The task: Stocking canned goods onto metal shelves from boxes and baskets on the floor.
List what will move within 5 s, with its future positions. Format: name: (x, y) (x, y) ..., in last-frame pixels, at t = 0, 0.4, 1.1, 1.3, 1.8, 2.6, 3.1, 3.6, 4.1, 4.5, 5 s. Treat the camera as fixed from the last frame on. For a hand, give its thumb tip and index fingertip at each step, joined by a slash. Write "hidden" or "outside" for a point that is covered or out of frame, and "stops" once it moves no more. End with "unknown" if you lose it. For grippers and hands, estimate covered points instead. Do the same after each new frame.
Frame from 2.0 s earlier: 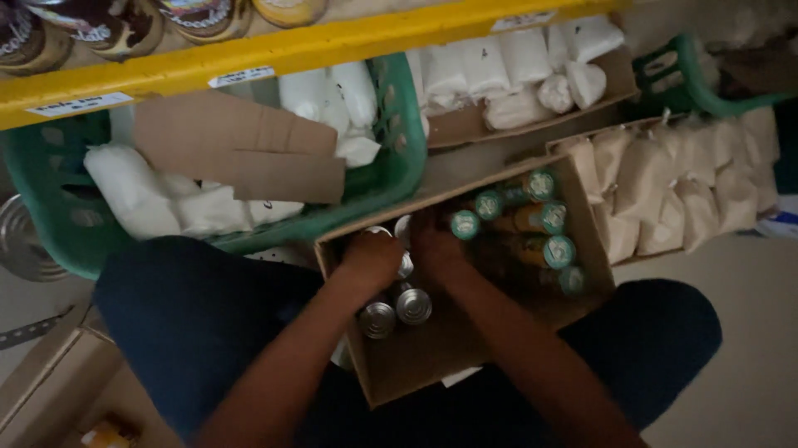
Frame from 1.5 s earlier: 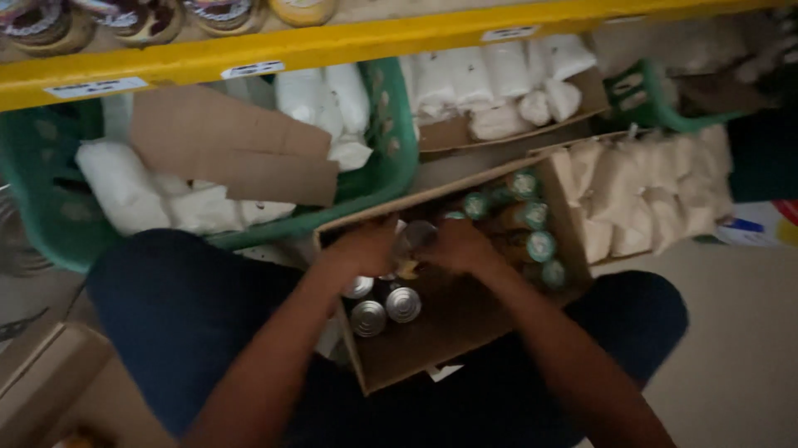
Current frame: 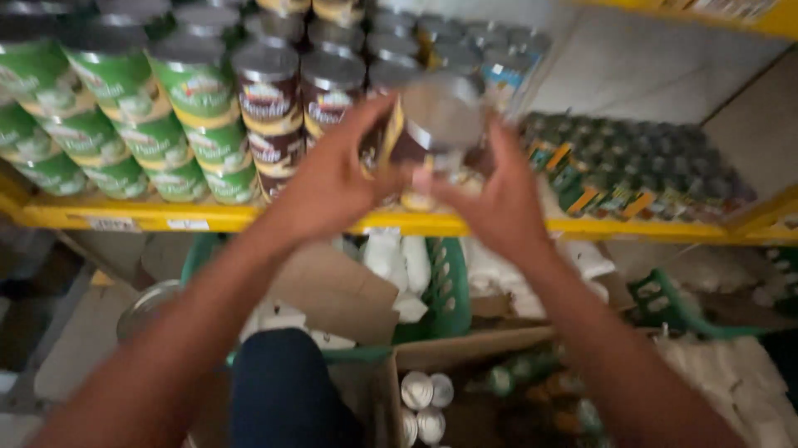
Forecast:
brown chocolate can: (434, 131) (420, 31) (394, 18) (393, 17) (390, 23) (403, 28) stops
left hand: (424, 177)/(408, 89) (408, 59)/(397, 6) (378, 33)/(394, 7) (378, 41)/(393, 11) (375, 41)/(387, 11) (375, 58)/(378, 48) (514, 386)/(527, 380) (445, 409)/(444, 409) (466, 421)/(456, 409) (470, 386)/(467, 370) (542, 427)/(531, 385)
right hand: (419, 182)/(455, 111) (401, 66)/(430, 7) (395, 19)/outside (398, 16)/outside (396, 19)/(413, 3) (483, 42)/(485, 30) (537, 333)/(532, 323) (483, 417)/(472, 404) (465, 387)/(462, 373) (478, 397)/(482, 380) (566, 385)/(547, 378)

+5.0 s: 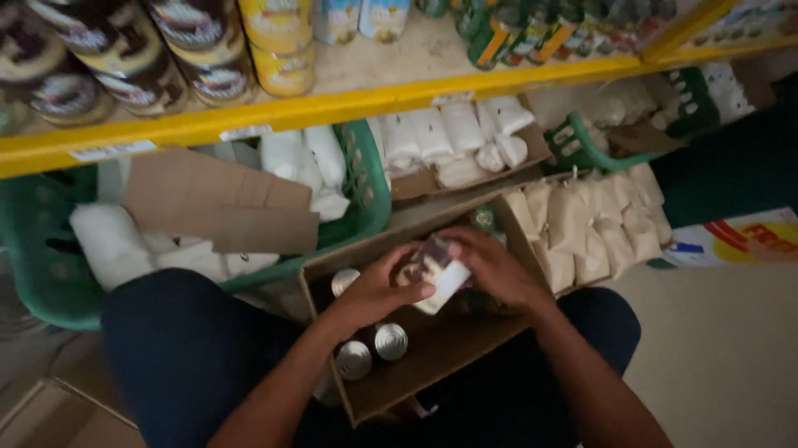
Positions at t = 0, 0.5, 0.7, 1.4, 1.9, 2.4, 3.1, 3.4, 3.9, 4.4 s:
brown chocolate can: (433, 274) (375, 231) (309, 182) outside outside outside hidden hidden hidden hidden
left hand: (430, 289)/(425, 250) (369, 249)/(359, 206) (320, 217)/(272, 162) outside unknown
right hand: (456, 243)/(443, 240) (404, 223)/(404, 184) (334, 200)/(340, 142) outside outside outside (343, 191)/(316, 185) (395, 263)/(385, 257) (387, 294)/(378, 287) (363, 285)/(365, 285)

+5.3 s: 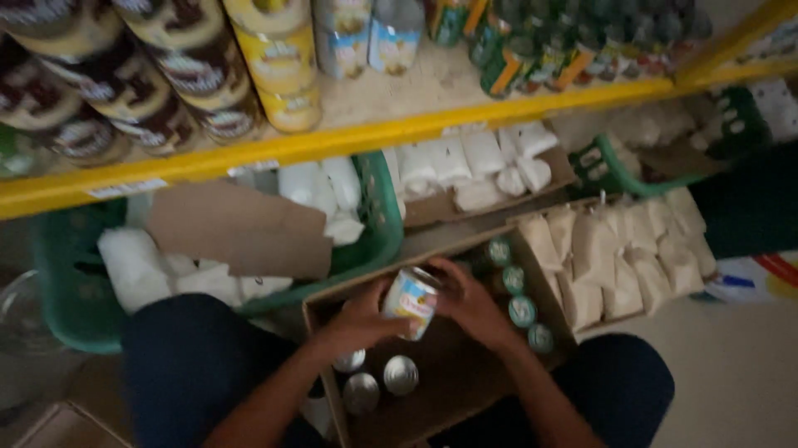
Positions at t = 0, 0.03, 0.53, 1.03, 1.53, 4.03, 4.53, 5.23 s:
blue and white Doreen can: (411, 302) (412, 301) (423, 179) (416, 17) outside outside stops
open cardboard box of cans: (443, 339) (443, 339) (443, 339) (443, 339) (443, 339) (416, 295) (419, 315) (443, 317)
left hand: (414, 321)/(403, 279) (414, 322)/(404, 276) (424, 221)/(401, 163) (413, 75)/(376, 16) (407, 106)/(381, 47) unknown
right hand: (435, 295)/(430, 264) (433, 296)/(430, 263) (423, 209)/(449, 159) (415, 61)/(445, 3) (406, 49)/(428, 6) (416, 246)/(433, 230) (409, 246)/(420, 236) (405, 359)/(396, 352)

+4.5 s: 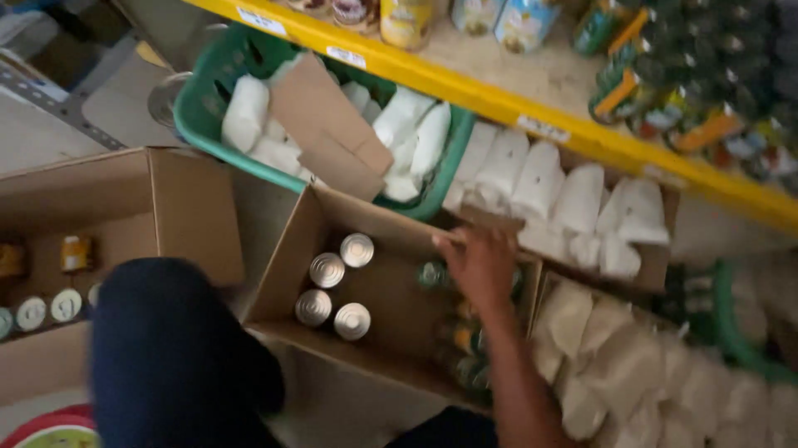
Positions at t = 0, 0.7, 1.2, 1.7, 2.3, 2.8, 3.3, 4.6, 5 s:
blue and white Doreen can: (352, 322) (364, 331) (382, 338) (409, 316) (422, 278) (416, 277) outside outside outside
open cardboard box of cans: (397, 302) (380, 346) stops
right hand: (437, 241)/(455, 240) (371, 339)/(369, 328) (396, 341)/(389, 305) (427, 346)/(439, 275) (438, 302)/(480, 266) (439, 301)/(477, 268) (618, 28)/outside (509, 142)/(520, 117) (405, 314)/(402, 323)

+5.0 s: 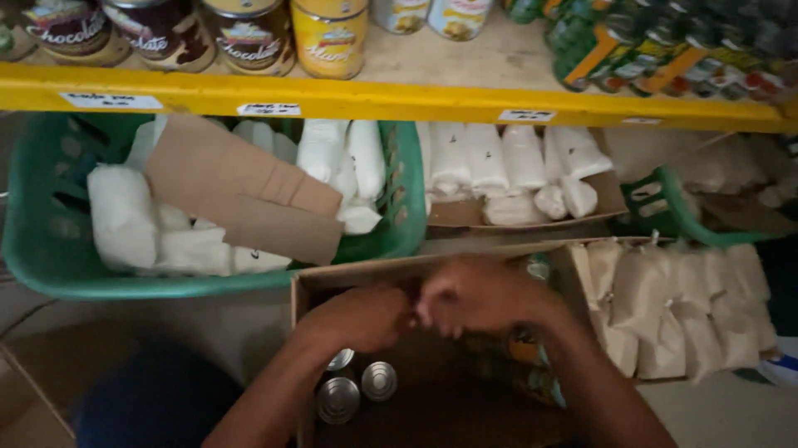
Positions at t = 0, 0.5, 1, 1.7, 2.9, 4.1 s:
blue and white Doreen can: hidden hidden (454, 339) (443, 273) (423, 50) (415, 61)
left hand: (408, 326)/(411, 315) (390, 298)/(394, 295) (440, 342)/(440, 316) (452, 291)/(456, 257) (426, 100)/(383, 26) (420, 158)/(405, 108)
right hand: (430, 308)/(428, 319) (405, 341)/(401, 330) (464, 313)/(453, 293) (482, 307)/(462, 268) (423, 101)/(465, 22) (430, 142)/(449, 69)

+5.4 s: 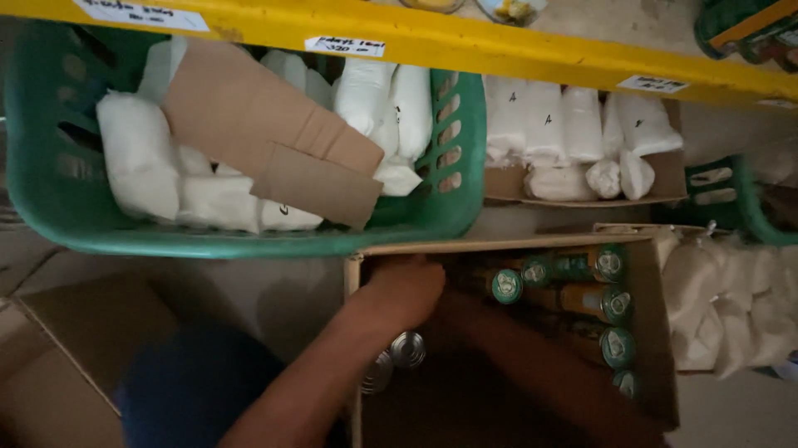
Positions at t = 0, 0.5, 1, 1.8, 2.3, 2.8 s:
blue and white Doreen can: hidden (462, 342) (515, 316) (625, 44) outside outside
left hand: (422, 295)/(425, 290) (467, 288)/(445, 295) (514, 371)/(536, 286) (563, 151)/(546, 6) (568, 148)/(542, 28) (554, 154)/(541, 71)
right hand: (426, 331)/(423, 314) (483, 361)/(458, 296) (543, 349)/(522, 259) (576, 100)/outside outside outside

